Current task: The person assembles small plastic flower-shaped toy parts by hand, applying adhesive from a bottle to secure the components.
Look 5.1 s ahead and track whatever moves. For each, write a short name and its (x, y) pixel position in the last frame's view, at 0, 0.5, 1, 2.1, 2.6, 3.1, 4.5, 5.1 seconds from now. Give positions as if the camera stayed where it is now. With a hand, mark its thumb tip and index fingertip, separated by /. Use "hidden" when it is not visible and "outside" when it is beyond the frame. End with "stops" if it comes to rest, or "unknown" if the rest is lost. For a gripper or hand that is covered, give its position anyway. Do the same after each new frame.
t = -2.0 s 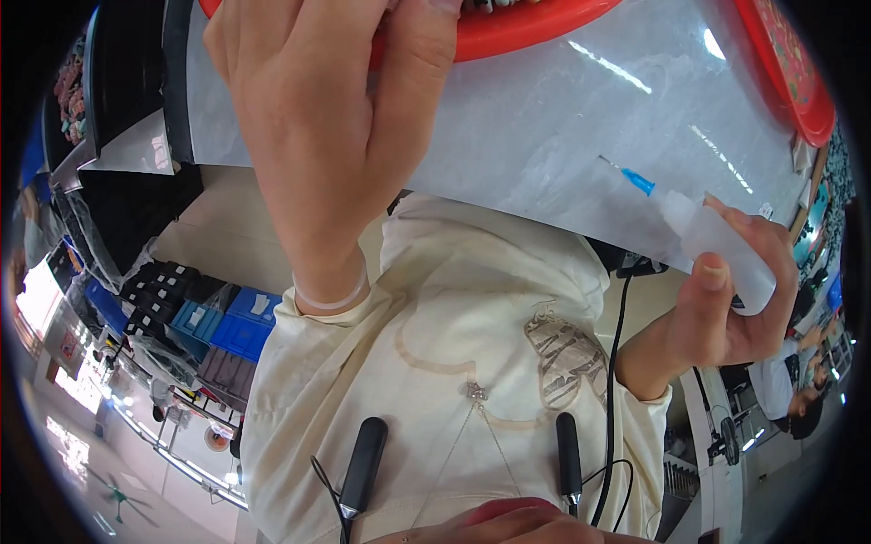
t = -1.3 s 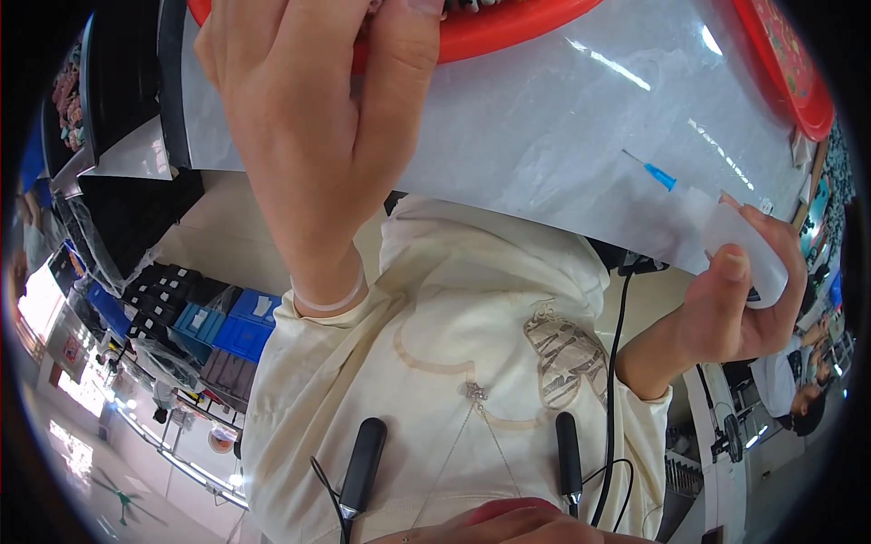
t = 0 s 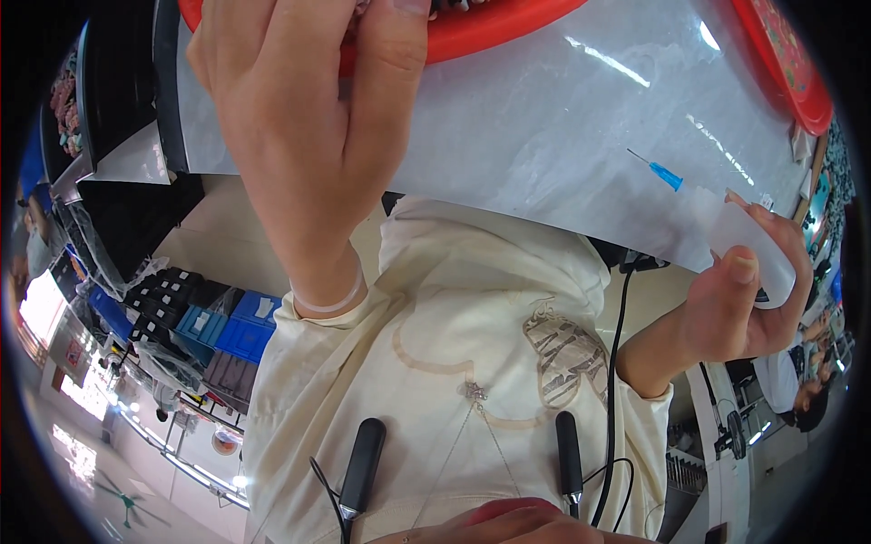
white glue bottle with blue needle tip: (739, 241) (736, 236) (741, 233) (731, 242) (742, 246) (741, 243) (779, 236) (774, 258)
right hand: (731, 247)/(769, 211) (730, 239)/(765, 202) (731, 231)/(766, 203) (710, 246)/(758, 209) (722, 249)/(767, 212) (734, 252)/(771, 213) (781, 252)/(796, 217) (778, 266)/(795, 244)

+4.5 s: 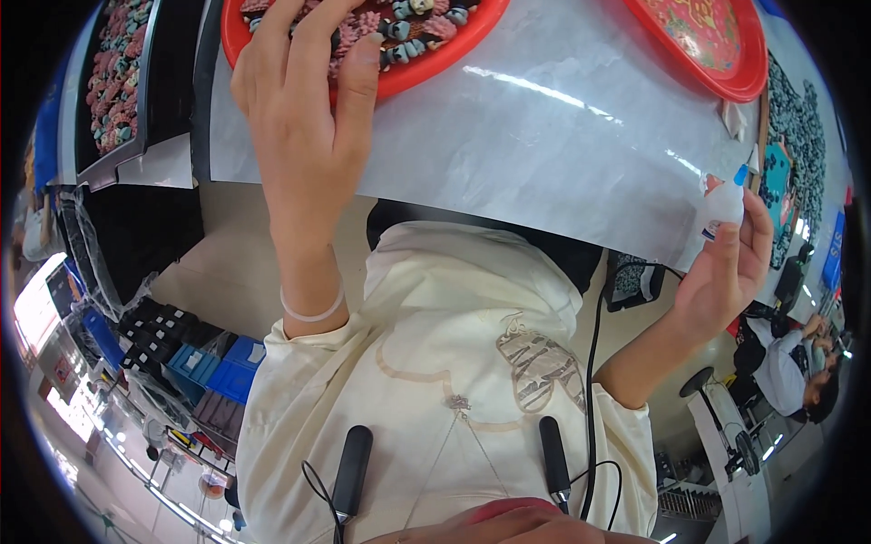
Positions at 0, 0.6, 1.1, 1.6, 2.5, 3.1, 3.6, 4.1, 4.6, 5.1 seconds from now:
white glue bottle with blue needle tip: (724, 207) (733, 239) (746, 222) (756, 180) stops
left hand: (373, 35)/outside (368, 24)/outside (355, 35)/outside (357, 36)/outside (352, 35)/outside (352, 34)/outside (366, 28)/outside (352, 11)/outside (326, 40)/(329, 1) (305, 46)/(316, 15)
right hand: (730, 222)/(743, 188) (739, 243)/(755, 221) (746, 224)/(770, 211) (746, 180)/(771, 167) (736, 229)/(744, 219) (740, 232)/(747, 229) (746, 244)/(750, 240) (744, 235)/(749, 232) (707, 241)/(718, 216) (595, 242)/(626, 198)

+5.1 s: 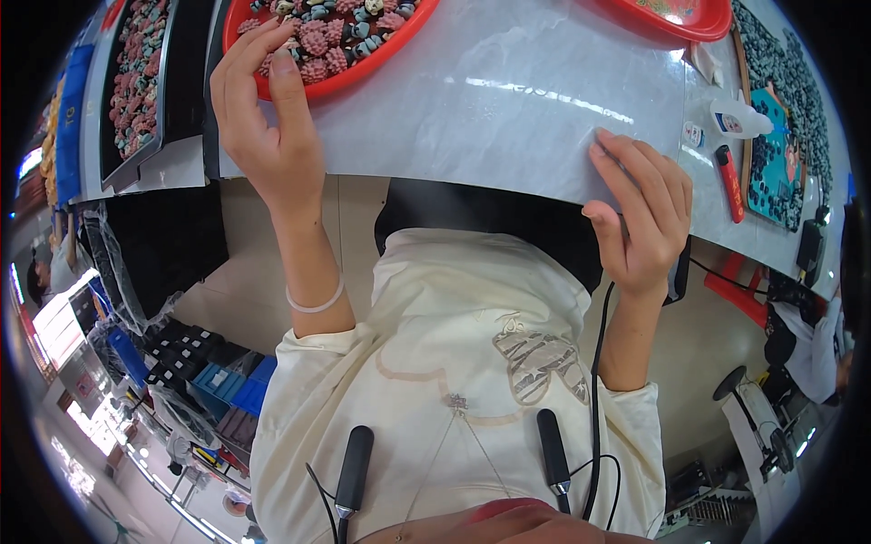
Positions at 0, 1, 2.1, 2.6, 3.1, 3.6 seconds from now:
right hand: (577, 203)/(604, 156) (538, 233)/(557, 182) (597, 225)/(614, 191) (629, 227)/(641, 198) (677, 207)/(681, 194) (690, 205)/(691, 191)

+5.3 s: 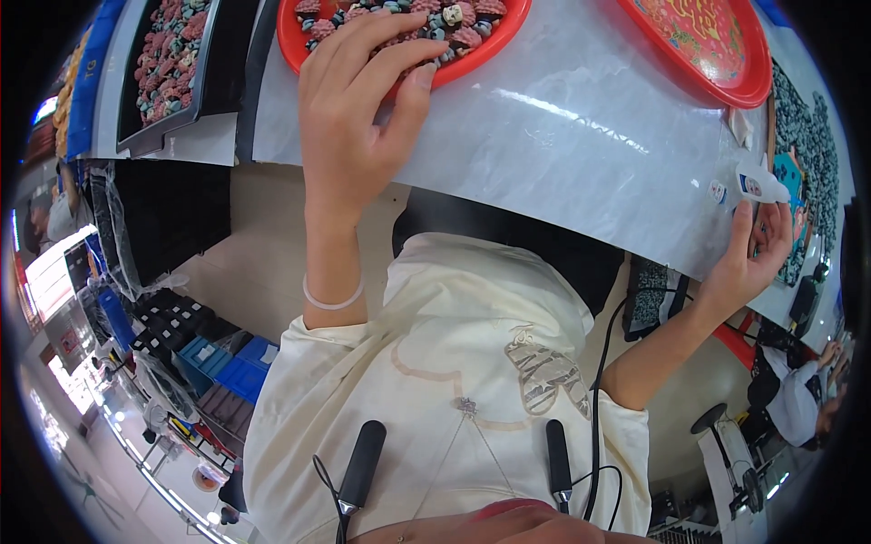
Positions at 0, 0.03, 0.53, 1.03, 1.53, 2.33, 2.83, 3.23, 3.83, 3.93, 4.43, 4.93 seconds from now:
left hand: (420, 66)/(440, 48) (417, 67)/(437, 49) (414, 75)/(430, 54) (408, 72)/(421, 51) (403, 65)/(416, 42) (404, 58)/(413, 40) (414, 55)/(424, 37) (411, 58)/(422, 38) (408, 49)/(414, 34) stops
right hand: (746, 197)/(777, 198) (745, 198)/(776, 197) (747, 208)/(775, 209) (746, 220)/(762, 216) (741, 216)/(750, 211) (745, 215)/(759, 211) (745, 201)/(779, 205) (746, 202)/(773, 206) (745, 205)/(752, 213) (746, 204)/(751, 213) (747, 202)/(750, 197) (739, 195)/(747, 172)

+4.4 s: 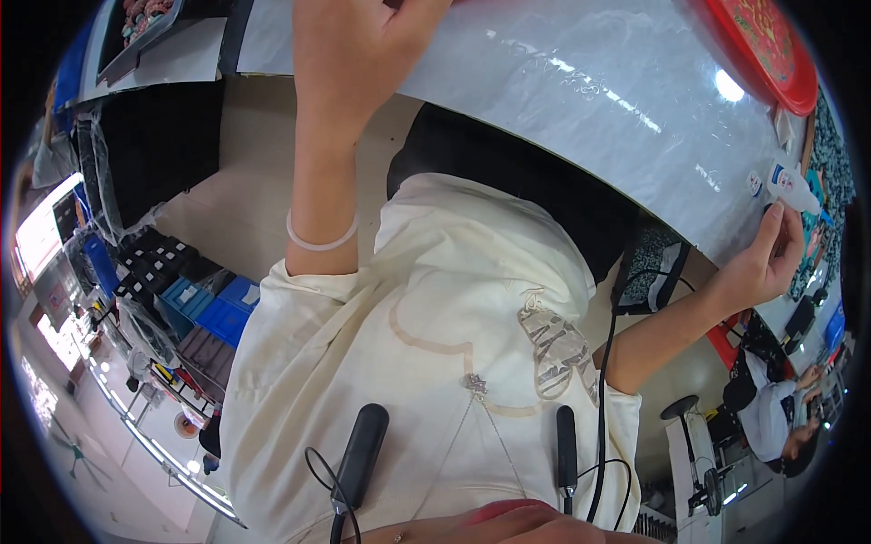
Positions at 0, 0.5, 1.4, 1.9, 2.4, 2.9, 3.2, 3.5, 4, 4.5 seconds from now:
white glue bottle with blue needle tip: (792, 189) (792, 189) (792, 189) (792, 189) (792, 189) (798, 197) (805, 215) (808, 228) (807, 243) (800, 242)
right hand: (777, 206)/(779, 202) (772, 196)/(783, 177) (767, 190)/(781, 172) (768, 191)/(782, 176) (769, 192)/(784, 178) (770, 195)/(785, 181) (779, 210)/(795, 196) (787, 223)/(799, 212) (781, 232)/(793, 250) (783, 223)/(810, 251)

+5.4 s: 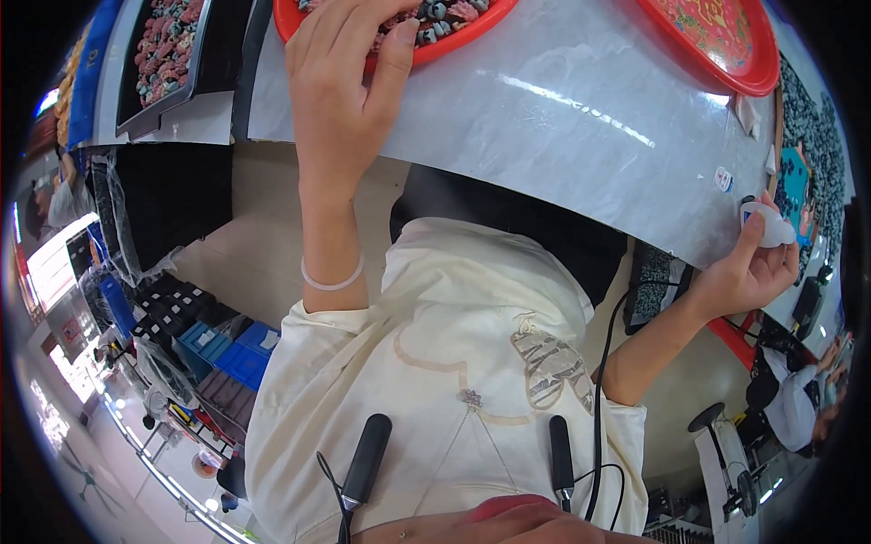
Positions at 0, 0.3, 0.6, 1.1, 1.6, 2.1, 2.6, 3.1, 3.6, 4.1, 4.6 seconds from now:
white glue bottle with blue needle tip: (769, 226) (769, 221) (766, 206) (760, 197) stops
right hand: (758, 212)/(785, 229) (760, 207)/(784, 220) (756, 196)/(785, 198) (753, 193)/(775, 189) (756, 202)/(782, 199) (765, 235)/(795, 247) (768, 248)/(798, 262) unknown

